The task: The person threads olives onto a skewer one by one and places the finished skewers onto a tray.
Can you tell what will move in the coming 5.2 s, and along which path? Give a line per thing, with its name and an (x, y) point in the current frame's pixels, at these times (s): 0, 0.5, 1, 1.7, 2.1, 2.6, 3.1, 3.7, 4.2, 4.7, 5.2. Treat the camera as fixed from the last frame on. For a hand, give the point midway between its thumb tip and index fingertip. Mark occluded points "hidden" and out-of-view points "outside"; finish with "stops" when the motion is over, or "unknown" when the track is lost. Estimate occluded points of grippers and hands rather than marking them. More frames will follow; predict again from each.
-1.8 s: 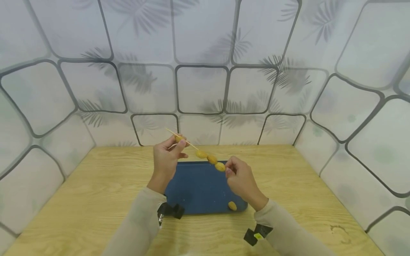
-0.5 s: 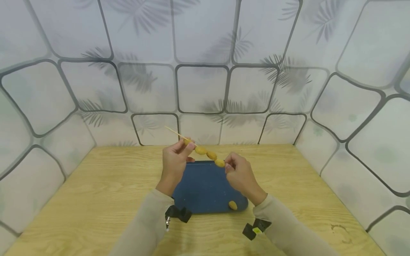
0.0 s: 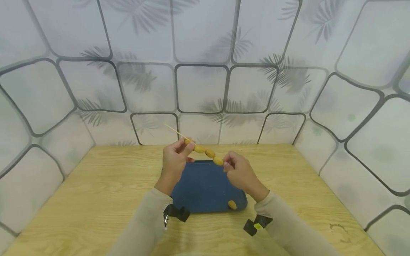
wooden skewer with olives: (199, 148) (207, 149) (225, 146) (229, 145) (229, 146) (228, 147) (227, 149) (220, 164) (217, 166) stops
yellow olive: (188, 142) (196, 144) (217, 141) (222, 141) (222, 142) (221, 143) (220, 144) (212, 160) (209, 164) stops
yellow olive: (232, 205) (232, 205) (232, 205) (232, 205) (233, 204) (231, 205) (213, 174) (189, 153) (180, 145) (177, 148) (174, 146)
left hand: (194, 142) (201, 144) (215, 162) (237, 202) (233, 204) (231, 203) (216, 175) (190, 150) (181, 142) (176, 144) (175, 140)
right hand: (224, 165) (230, 170) (244, 167) (248, 167) (249, 169) (248, 169) (248, 171) (243, 179) stops

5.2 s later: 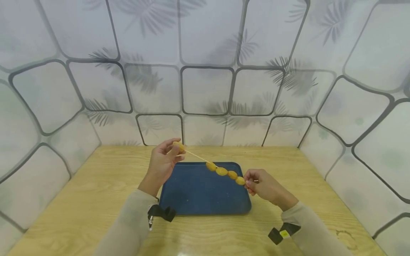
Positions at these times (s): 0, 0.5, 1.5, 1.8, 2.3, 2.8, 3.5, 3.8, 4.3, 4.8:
wooden skewer with olives: (218, 169) (219, 167) (217, 166) (216, 166) (215, 166) (212, 164) (209, 162) (210, 159) (211, 154) (209, 152)
yellow olive: (211, 166) (212, 164) (209, 164) (208, 164) (207, 162) (203, 160) (200, 157) (199, 157) (201, 155) (198, 151)
yellow olive: (179, 148) (181, 146) (180, 145) (183, 147) (185, 148) (189, 151) (190, 152) (190, 153) (189, 153) (187, 151)
left hand: (180, 142) (180, 139) (181, 142) (184, 142) (186, 144) (188, 150) (191, 150) (190, 149) (184, 148) (178, 148)
right hand: (245, 182) (245, 181) (244, 181) (243, 182) (242, 181) (239, 179) (236, 176) (238, 171) (242, 158) (242, 151)

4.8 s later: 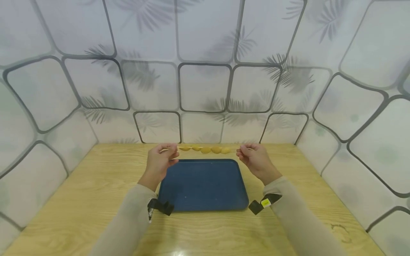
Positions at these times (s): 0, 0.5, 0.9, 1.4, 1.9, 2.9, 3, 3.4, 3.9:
wooden skewer with olives: (207, 149) (204, 159) (209, 159) (215, 157) (215, 158) (203, 167) (201, 169) (200, 172) (200, 173)
yellow olive: (196, 149) (196, 156) (202, 155) (209, 152) (210, 154) (196, 163) (195, 165) (194, 169) (193, 169)
yellow olive: (185, 148) (185, 152) (193, 152) (200, 147) (201, 149) (188, 161) (187, 163) (186, 166) (185, 167)
left hand: (176, 145) (174, 146) (175, 151) (163, 175) (160, 187) stops
right hand: (239, 148) (233, 170) (238, 170) (242, 172) (240, 174) (227, 177) (226, 178) stops

